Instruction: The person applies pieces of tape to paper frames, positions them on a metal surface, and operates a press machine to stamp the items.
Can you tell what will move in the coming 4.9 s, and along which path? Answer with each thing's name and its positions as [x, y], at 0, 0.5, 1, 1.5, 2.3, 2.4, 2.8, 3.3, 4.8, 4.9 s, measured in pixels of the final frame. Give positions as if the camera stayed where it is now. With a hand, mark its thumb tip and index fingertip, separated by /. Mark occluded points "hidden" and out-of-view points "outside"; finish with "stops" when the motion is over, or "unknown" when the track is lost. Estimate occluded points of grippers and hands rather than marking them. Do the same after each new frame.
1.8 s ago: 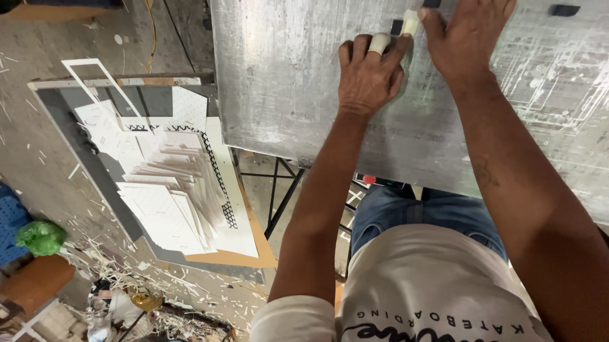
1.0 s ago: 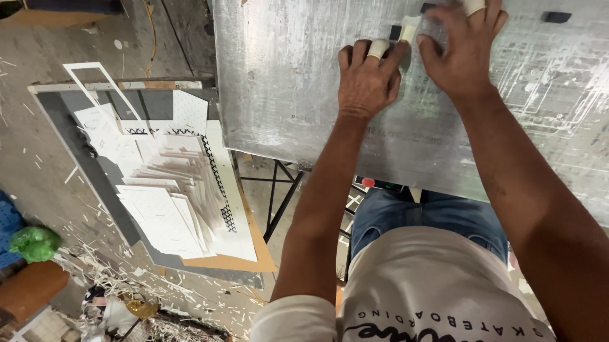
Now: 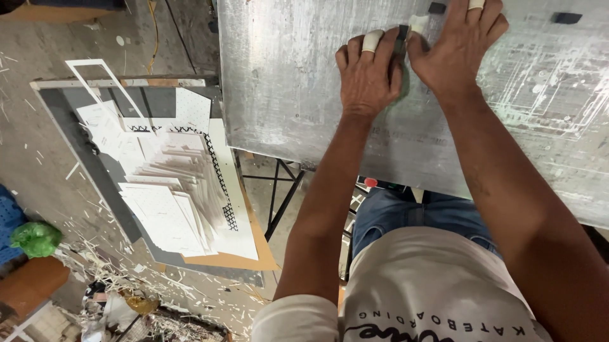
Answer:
masking tape roll: hidden hidden hidden [604, 269] outside [608, 292] outside [606, 301] hidden hidden
short strip of masking tape: hidden hidden hidden hidden hidden hidden [535, 240] [531, 248] [485, 183] [485, 179]
left hand: [396, 63]/[394, 29] [394, 59]/[393, 25] [363, 53]/[354, 19] [379, 147]/[381, 125] [540, 255]/[564, 235] [536, 247]/[549, 231] [521, 243]/[529, 240] [530, 257]/[552, 224] [482, 190]/[480, 141] [480, 188]/[475, 140]
right hand: [426, 40]/outside [443, 37]/outside outside [555, 267]/[578, 265] [542, 261]/[568, 249] [538, 259]/[565, 247] [543, 242]/[575, 226] [542, 256]/[548, 251] unknown

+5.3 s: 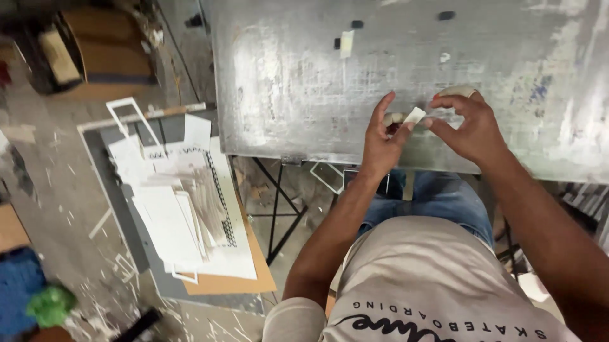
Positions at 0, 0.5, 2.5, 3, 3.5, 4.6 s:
short strip of masking tape: [415, 117] [373, 84] [341, 57] [344, 54] [350, 48] [342, 44]
left hand: [412, 126]/[392, 93] [381, 91]/[359, 72] [345, 66]/[344, 76] [345, 66]/[342, 77] [350, 64]/[342, 73] [345, 58]/[335, 43]
right hand: [427, 123]/[433, 104] [391, 89]/[391, 85] unknown

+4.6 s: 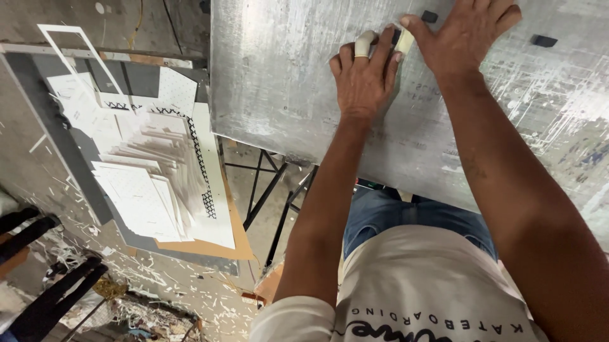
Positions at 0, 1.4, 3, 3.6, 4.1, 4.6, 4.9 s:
short strip of masking tape: [404, 40] [415, 36] outside outside outside hidden hidden
white dotted card sheet: hidden hidden outside outside outside [452, 61] [451, 48]
left hand: [399, 54]/[391, 27] [391, 60]/[397, 26] [397, 99]/[393, 69] [392, 103]/[387, 78] [381, 139]/[384, 122] [359, 186]/[362, 174] [367, 184]/[366, 164]
right hand: [413, 26]/outside [433, 39]/outside unknown

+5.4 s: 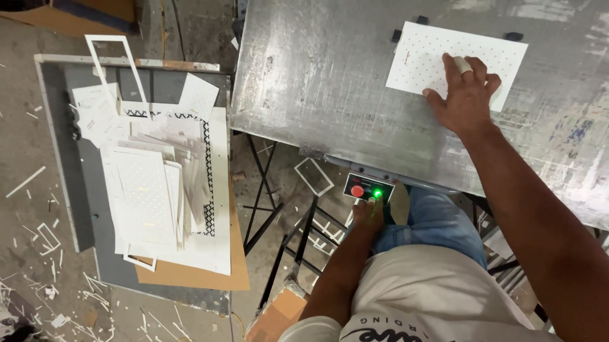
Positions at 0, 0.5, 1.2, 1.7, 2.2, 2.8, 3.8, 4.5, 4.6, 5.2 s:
white dotted card sheet: [456, 66] hidden hidden hidden outside [470, 53] [430, 150] [444, 138] [444, 135] [494, 93]
left hand: [381, 213]/[379, 196] [344, 208]/[343, 196] [324, 186]/[322, 190] [336, 181]/[333, 179] [346, 182]/[345, 182] [415, 167]/[415, 170] [411, 173]/[412, 178] [427, 162]/[421, 159] [426, 158]/[422, 159] [460, 127]/[458, 129]

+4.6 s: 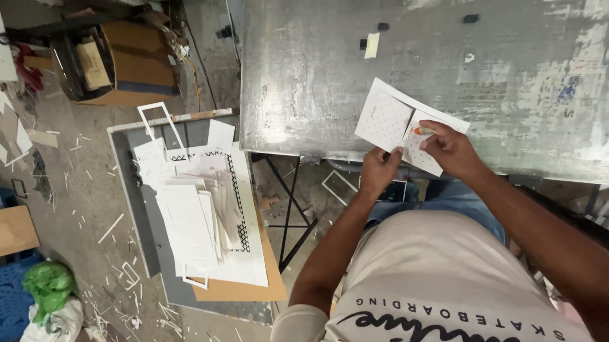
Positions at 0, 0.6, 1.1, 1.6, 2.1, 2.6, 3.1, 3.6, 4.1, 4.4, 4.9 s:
white dotted card sheet: [410, 124] [431, 79] [447, 59] [470, 99] [472, 99] [431, 38] [405, 24] [399, 29] [398, 29] [399, 28] [407, 32]
left hand: [400, 148]/[399, 150] [411, 115]/[412, 117] [420, 99]/[422, 98] [432, 120]/[437, 112] [430, 121]/[435, 115] [398, 79]/[403, 76] [371, 71]/[377, 72] [365, 73]/[372, 72] [364, 75]/[372, 73] [364, 77]/[373, 74] [377, 83]/[382, 80]
right hand: [426, 147]/[422, 125] [460, 70]/[460, 64] [491, 58]/[486, 54] [546, 9]/[534, 14] [554, 5]/[534, 15] [516, 62]/[499, 49] [495, 87]/[482, 60] [486, 84]/[476, 67] [487, 79]/[473, 63] [487, 78]/[471, 61] [496, 82]/[493, 56]

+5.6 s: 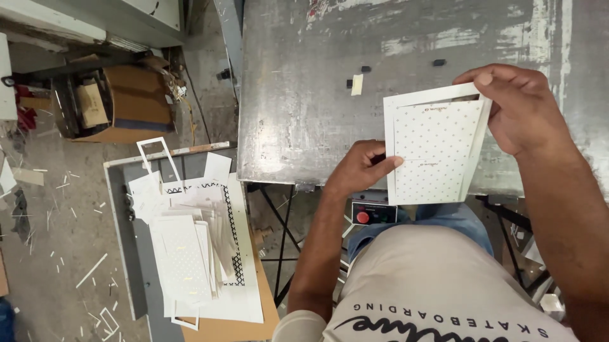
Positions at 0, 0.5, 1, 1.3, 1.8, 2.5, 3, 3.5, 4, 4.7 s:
white dotted card sheet: [434, 145] [439, 143] [438, 144] [437, 145] [423, 128] [415, 114] [388, 115] [416, 154] [424, 163] [340, 140]
left hand: [400, 160]/[403, 157] [404, 162]/[407, 159] [404, 166]/[406, 163] [402, 165]/[408, 159] [391, 154]/[396, 148] [387, 144]/[391, 139] [371, 149]/[374, 146] [386, 170]/[386, 168] [391, 175]/[390, 174] [333, 171]/[336, 165]
right hand: [480, 80]/[465, 81] [485, 77]/[471, 82] [486, 77]/[472, 86] [480, 75]/[465, 78] [491, 87]/[468, 95] [473, 110]/[457, 106] [469, 108]/[454, 109] [465, 97]/[453, 86] [457, 110]/[448, 98] [449, 112]/[442, 92]

